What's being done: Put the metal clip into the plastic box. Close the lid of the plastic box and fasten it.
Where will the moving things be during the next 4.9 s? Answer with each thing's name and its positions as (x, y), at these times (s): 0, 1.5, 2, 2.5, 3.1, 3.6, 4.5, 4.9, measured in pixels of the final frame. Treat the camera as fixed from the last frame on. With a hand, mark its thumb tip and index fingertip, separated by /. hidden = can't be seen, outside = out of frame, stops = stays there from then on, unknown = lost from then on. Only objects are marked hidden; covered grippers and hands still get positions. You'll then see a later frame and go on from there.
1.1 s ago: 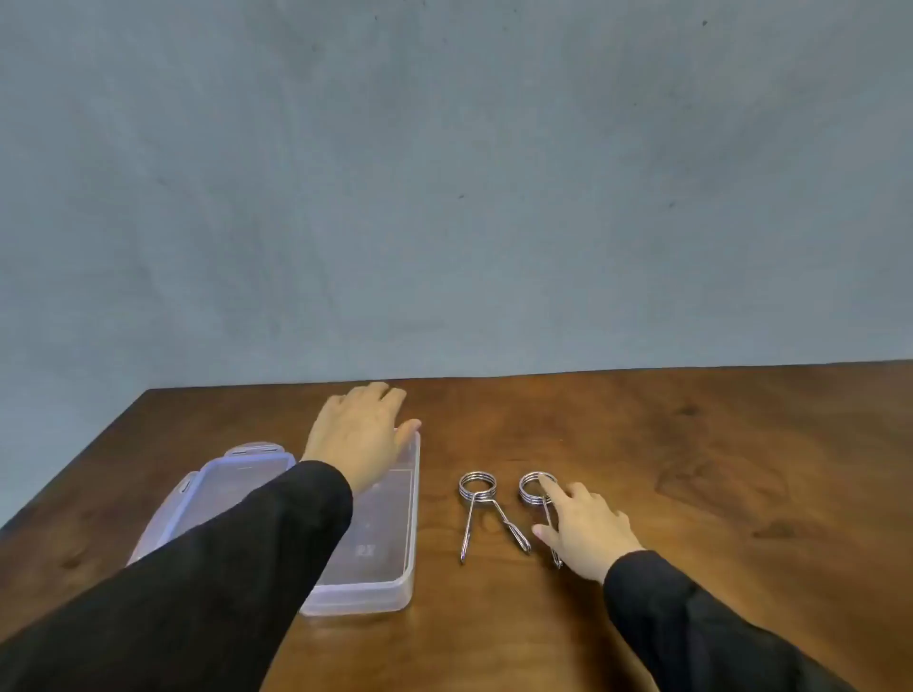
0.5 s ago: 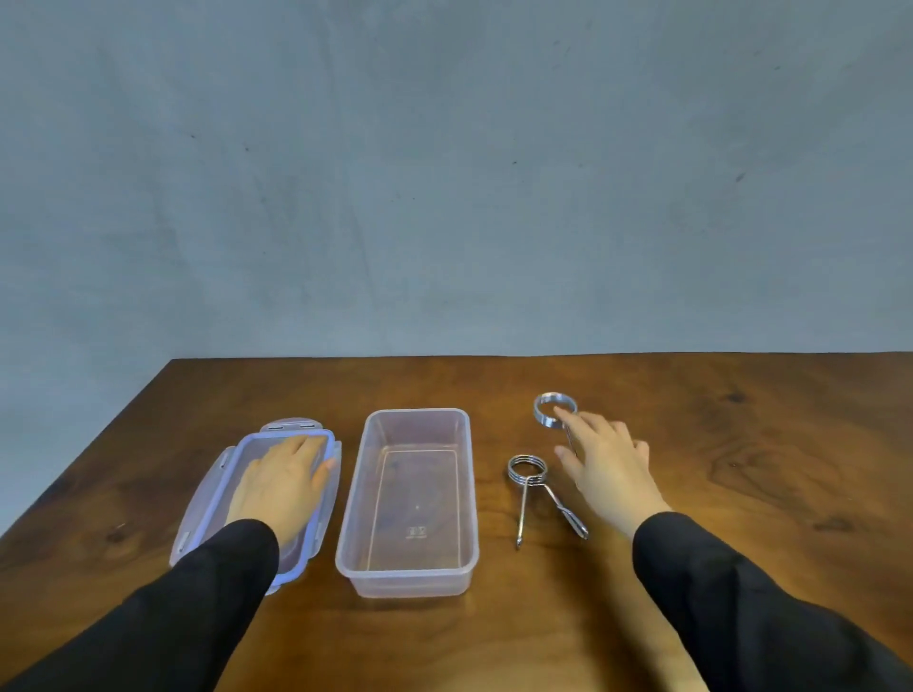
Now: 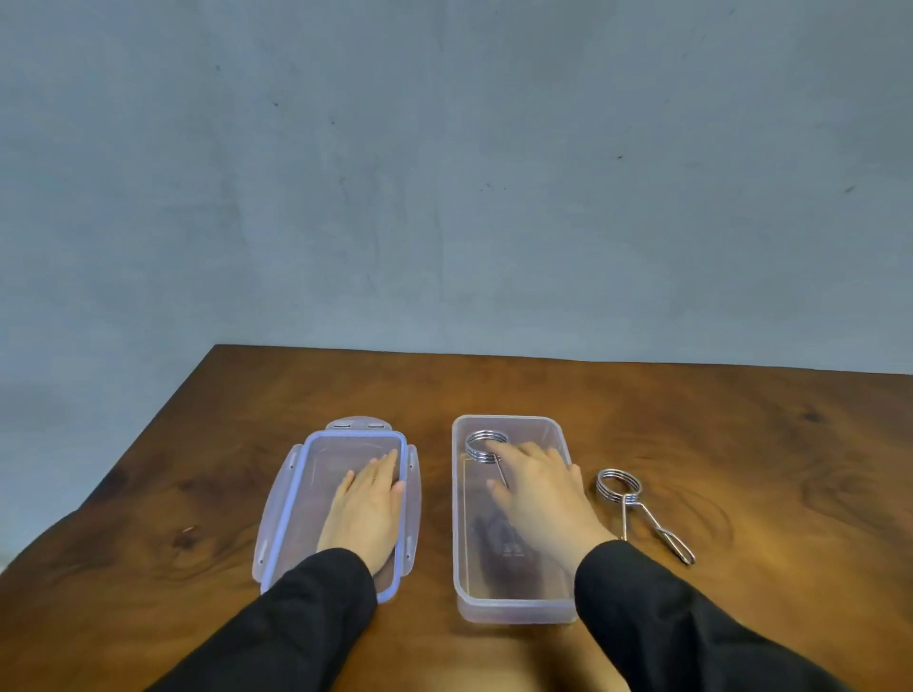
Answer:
clear plastic lid with blue rim: (340, 509) (340, 509) (340, 509) (340, 509) (340, 509) (340, 509) (365, 469) (459, 380)
metal spring clip: (494, 457) (489, 481) stops
metal spring clip: (631, 504) (625, 496) (597, 394) (486, 461) (486, 467) stops
left hand: (395, 479)/(390, 449) (394, 492)/(392, 456) (397, 488)/(395, 453) (395, 481)/(395, 454) (397, 483)/(394, 454) (397, 480)/(392, 459) (392, 430)/(382, 439) (389, 323)/(393, 335)
right hand: (492, 471)/(485, 434) (624, 525)/(630, 482) (597, 427)/(598, 380) (491, 473)/(480, 434) (486, 488)/(481, 447) (498, 460)/(506, 420) (575, 479)/(557, 467) (594, 426)/(591, 407)

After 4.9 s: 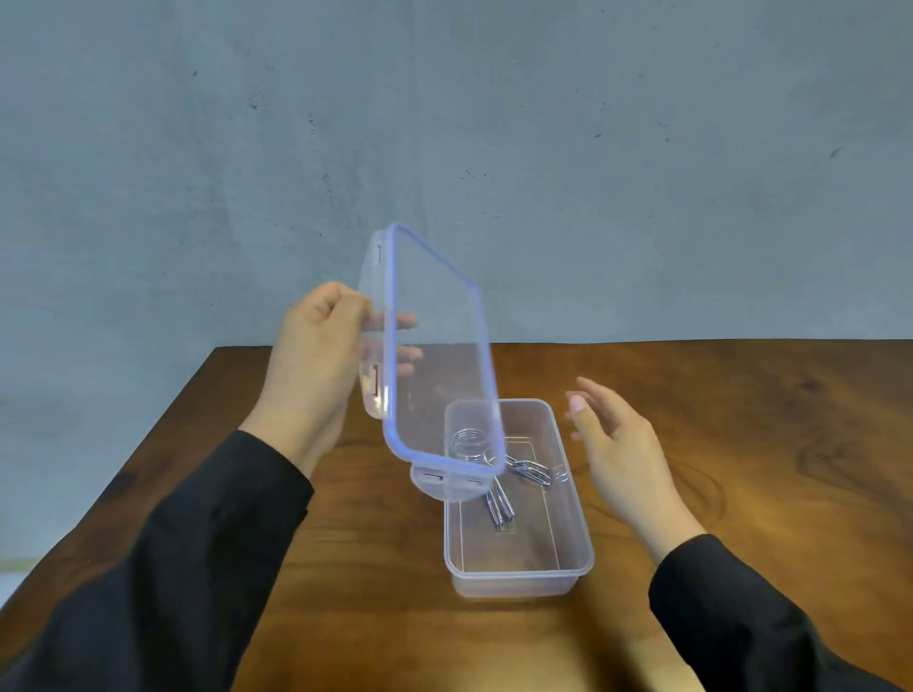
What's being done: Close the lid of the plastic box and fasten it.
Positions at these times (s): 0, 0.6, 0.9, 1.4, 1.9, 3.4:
clear plastic lid with blue rim: (432, 360) (510, 479) stops
left hand: (363, 309)/(366, 320) (437, 445)/(421, 481) (442, 445)/(427, 482) (441, 455)/(432, 454) (457, 475)/(447, 441) (522, 588)/(511, 519)
right hand: (575, 400)/(575, 383) (576, 464)/(595, 501) (580, 466)/(592, 503) (579, 471)/(586, 457) (571, 475)/(545, 452) (484, 407)/(490, 392)

